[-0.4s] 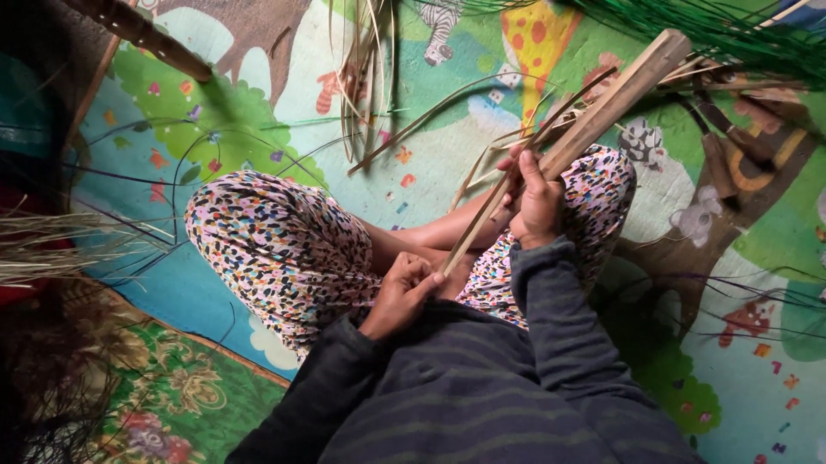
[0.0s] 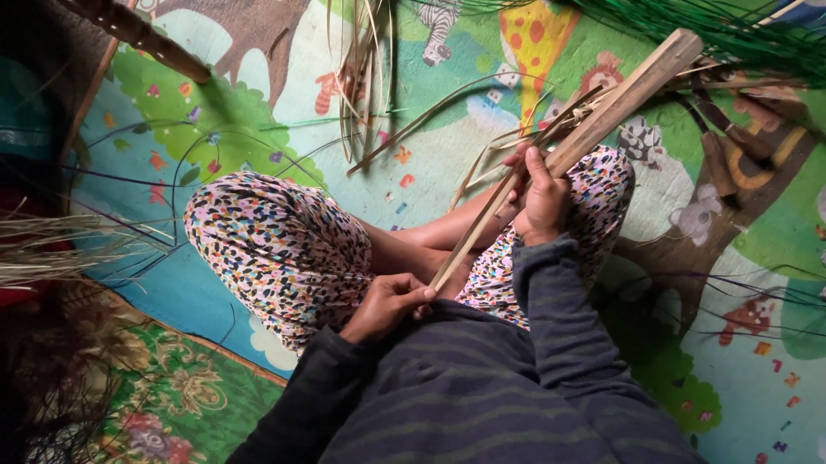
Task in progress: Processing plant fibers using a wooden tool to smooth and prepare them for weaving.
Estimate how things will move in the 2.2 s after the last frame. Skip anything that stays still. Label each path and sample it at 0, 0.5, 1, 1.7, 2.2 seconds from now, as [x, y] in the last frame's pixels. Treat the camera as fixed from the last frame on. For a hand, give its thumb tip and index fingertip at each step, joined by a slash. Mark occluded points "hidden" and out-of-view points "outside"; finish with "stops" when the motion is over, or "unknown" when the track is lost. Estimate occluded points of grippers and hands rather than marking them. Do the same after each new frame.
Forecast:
flat wooden tool: [617, 110] [621, 108] [648, 105] [665, 146] [610, 130]
tan plant fiber strip: [488, 213] [485, 216] [488, 226] [404, 84] [369, 59]
left hand: [433, 294]/[426, 300] [431, 299]/[420, 296] [428, 306]/[421, 302] [374, 177]/[370, 179] [380, 136]/[357, 136]
right hand: [534, 148]/[523, 147] [535, 145]/[525, 145] [558, 133]/[549, 147] [644, 138]/[627, 141] [596, 157]/[589, 148]

